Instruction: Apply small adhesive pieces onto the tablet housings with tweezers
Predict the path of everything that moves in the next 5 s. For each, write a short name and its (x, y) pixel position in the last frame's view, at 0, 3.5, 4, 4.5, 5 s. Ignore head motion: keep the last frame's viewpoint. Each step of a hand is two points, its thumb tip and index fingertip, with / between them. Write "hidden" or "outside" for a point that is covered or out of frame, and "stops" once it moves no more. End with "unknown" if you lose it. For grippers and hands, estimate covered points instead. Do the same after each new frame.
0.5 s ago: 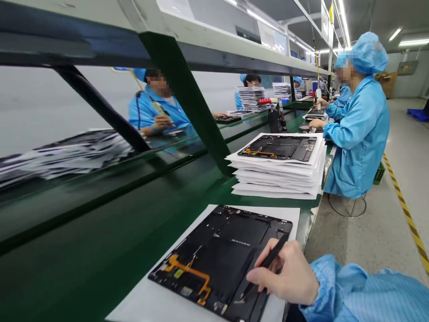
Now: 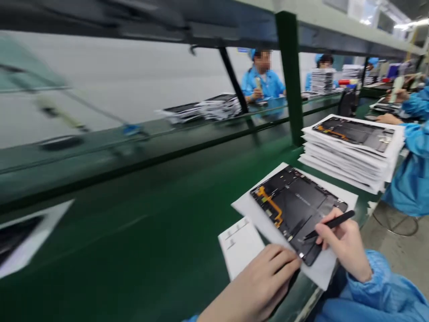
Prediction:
black tweezers: (331, 224) (334, 232) (334, 229) (332, 231) (338, 237)
small gray adhesive piece: (301, 240) (303, 257) stops
right hand: (312, 225)/(318, 229) (317, 231)/(324, 239) (318, 229)/(325, 238) (316, 230)/(323, 240) (319, 238)/(322, 248)

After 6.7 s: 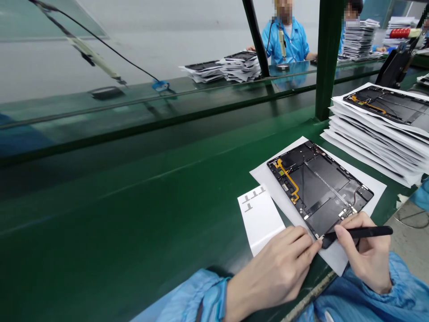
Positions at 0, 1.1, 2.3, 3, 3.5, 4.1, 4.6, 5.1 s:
black tweezers: (361, 233) (352, 225) (354, 227) (352, 227) (358, 243) (355, 230) (349, 228) (346, 221)
left hand: (314, 254)/(323, 249) (313, 260)/(325, 248) (306, 255)/(322, 247) (304, 246)/(321, 242) (306, 245)/(321, 244) (305, 243)/(323, 245) (303, 245)/(321, 246) (305, 251)/(323, 253)
right hand: (338, 227)/(340, 237) (331, 221)/(336, 236) (333, 223)/(338, 238) (333, 223)/(339, 240) (331, 240)/(336, 252) (333, 233)/(335, 241) (334, 231)/(334, 238) (333, 225)/(331, 230)

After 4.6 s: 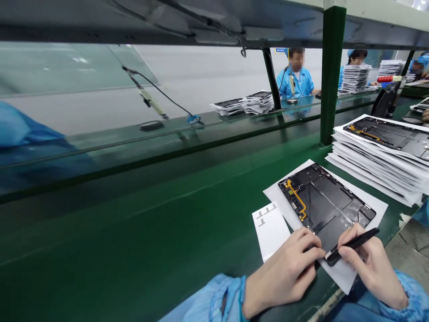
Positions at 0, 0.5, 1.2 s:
black tweezers: (354, 243) (349, 235) (346, 235)
right hand: (339, 245)/(340, 254) (337, 238)/(337, 245) (334, 240)/(335, 247)

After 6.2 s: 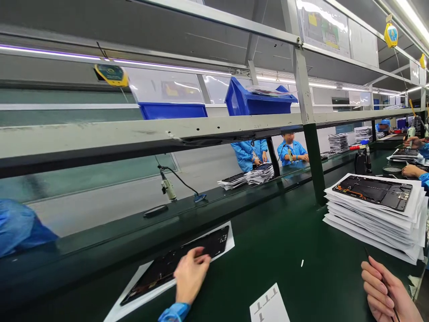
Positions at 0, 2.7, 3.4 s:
black tweezers: (379, 282) (426, 188) hidden
black tablet housing on white paper: (176, 267) outside outside
small stack of tablet housings with paper sheets: (372, 193) (366, 183) (362, 183)
left hand: (209, 247)/(205, 251) (234, 248)/(236, 253) (235, 246)/(238, 251)
right hand: (375, 259)/(381, 280) (404, 188)/(404, 197) (391, 178)/(388, 183)

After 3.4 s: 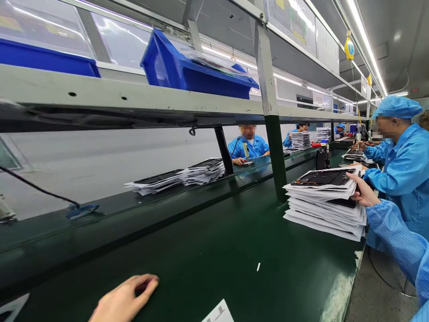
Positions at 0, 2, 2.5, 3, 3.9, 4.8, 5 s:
black tweezers: hidden (363, 279) (275, 257) (208, 308) (216, 310) stops
small stack of tablet housings with paper sheets: (322, 181) (319, 267) (301, 277) stops
left hand: (152, 277)/(157, 283) outside outside/(235, 316) outside/(231, 308) outside/(231, 305) outside/(230, 308) outside/(230, 309)
right hand: (345, 174)/(343, 180) (350, 302)/outside (255, 245)/(269, 288) outside outside outside outside

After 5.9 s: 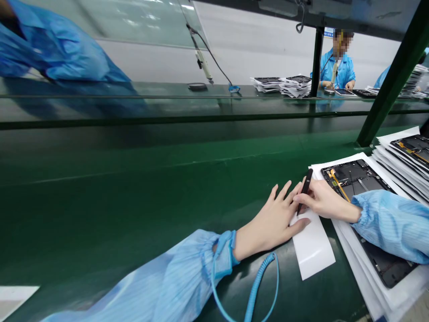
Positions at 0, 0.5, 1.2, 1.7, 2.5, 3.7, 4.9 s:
black tweezers: (304, 190) (427, 222) outside outside outside outside outside
small gray adhesive piece: hidden (379, 237) (387, 264) (385, 265) (383, 265) (380, 261) (385, 265)
left hand: (309, 222)/(306, 197) (318, 220)/(326, 203) (361, 277)/(381, 279) (362, 277)/(378, 277) (364, 281)/(379, 276) (364, 282)/(382, 275) (349, 269)/(378, 266)
right hand: (292, 198)/(297, 197) (409, 218)/(402, 220) (417, 254)/(419, 267) (414, 254)/(415, 268) (411, 252)/(412, 268) (398, 258)/(404, 268) (400, 253)/(402, 267)

